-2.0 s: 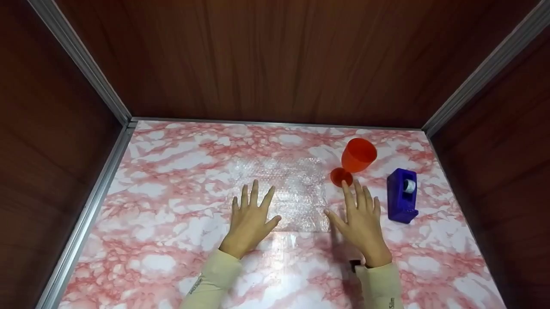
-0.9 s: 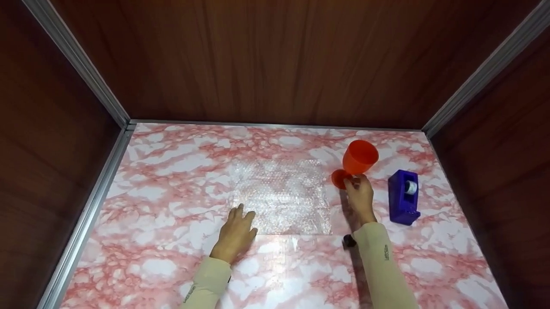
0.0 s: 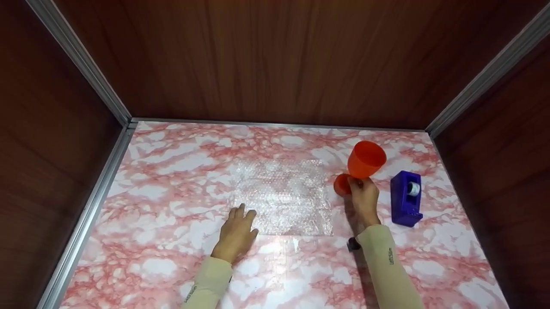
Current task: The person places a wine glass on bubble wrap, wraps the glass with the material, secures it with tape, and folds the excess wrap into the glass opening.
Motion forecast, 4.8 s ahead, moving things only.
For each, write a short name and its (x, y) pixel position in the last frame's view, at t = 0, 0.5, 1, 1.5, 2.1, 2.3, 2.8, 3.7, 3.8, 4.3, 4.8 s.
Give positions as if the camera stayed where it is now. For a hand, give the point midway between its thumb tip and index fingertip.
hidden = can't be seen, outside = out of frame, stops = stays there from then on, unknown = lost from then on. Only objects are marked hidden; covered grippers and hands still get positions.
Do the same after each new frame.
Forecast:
orange plastic wine glass: (361, 167) (366, 183) (361, 204) (349, 203) (292, 193) (275, 196) (265, 203) stops
clear bubble wrap sheet: (282, 197) (287, 202) (301, 212) stops
left hand: (261, 218) (265, 224) (278, 237) (280, 240) (265, 234) (257, 232) (250, 227) (263, 193) stops
right hand: (354, 174) (359, 192) (355, 212) (342, 215) (292, 210) (277, 213) (267, 220) (267, 221) (267, 221) (276, 208) (280, 197)

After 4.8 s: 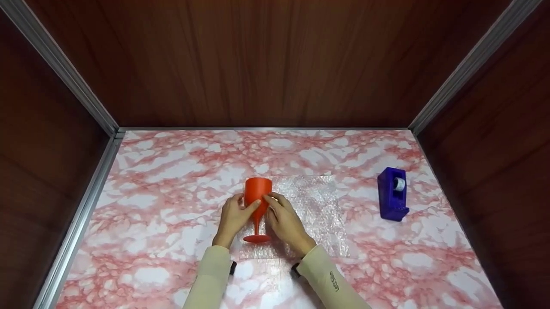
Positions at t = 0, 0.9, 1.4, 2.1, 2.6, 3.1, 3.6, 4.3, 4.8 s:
orange plastic wine glass: (257, 207) (263, 207) (267, 207) (272, 207) (276, 207) (278, 207) (281, 207) (283, 207) (286, 207)
left hand: (256, 195) (265, 195) (269, 194) (265, 191) (270, 192) (274, 192) (278, 191) (281, 191) (287, 192)
right hand: (270, 198) (278, 200) (283, 201) (288, 201) (292, 201) (296, 202) stops

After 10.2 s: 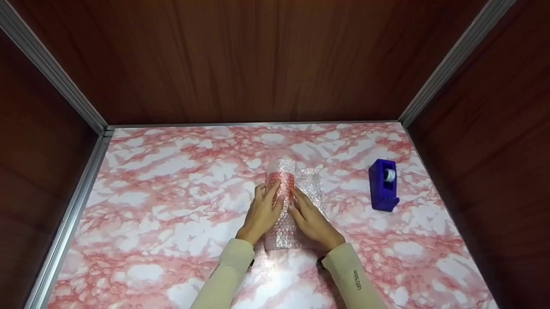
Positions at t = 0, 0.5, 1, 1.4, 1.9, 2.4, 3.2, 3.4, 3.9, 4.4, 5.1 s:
right hand: (295, 193) (297, 192) (297, 190) (297, 192) (298, 192) (299, 192) (303, 191) stops

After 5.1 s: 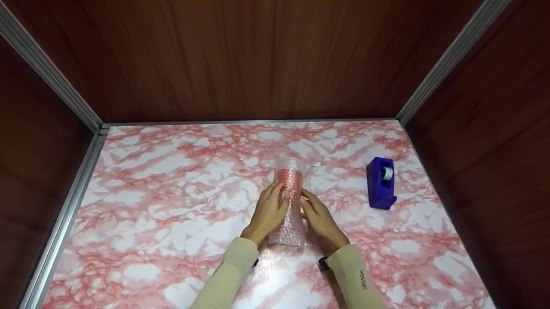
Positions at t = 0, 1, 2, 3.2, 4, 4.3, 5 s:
left hand: (290, 186) (298, 189) (304, 190) (303, 189) (292, 190) (288, 188) (283, 190)
right hand: (304, 190) (307, 190) (311, 192) (315, 189) (314, 186) (309, 186) (298, 188)

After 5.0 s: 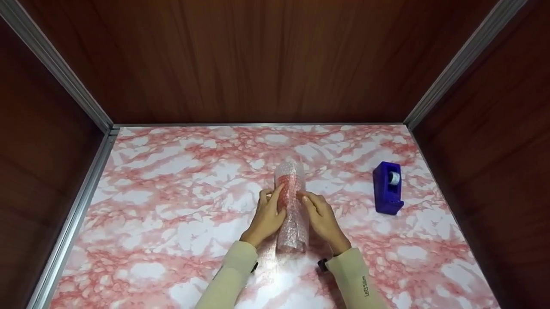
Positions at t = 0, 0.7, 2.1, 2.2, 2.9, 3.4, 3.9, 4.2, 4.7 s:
right hand: (304, 191) (293, 197) (295, 194) (298, 193) (354, 187) (385, 188) (401, 190) stops

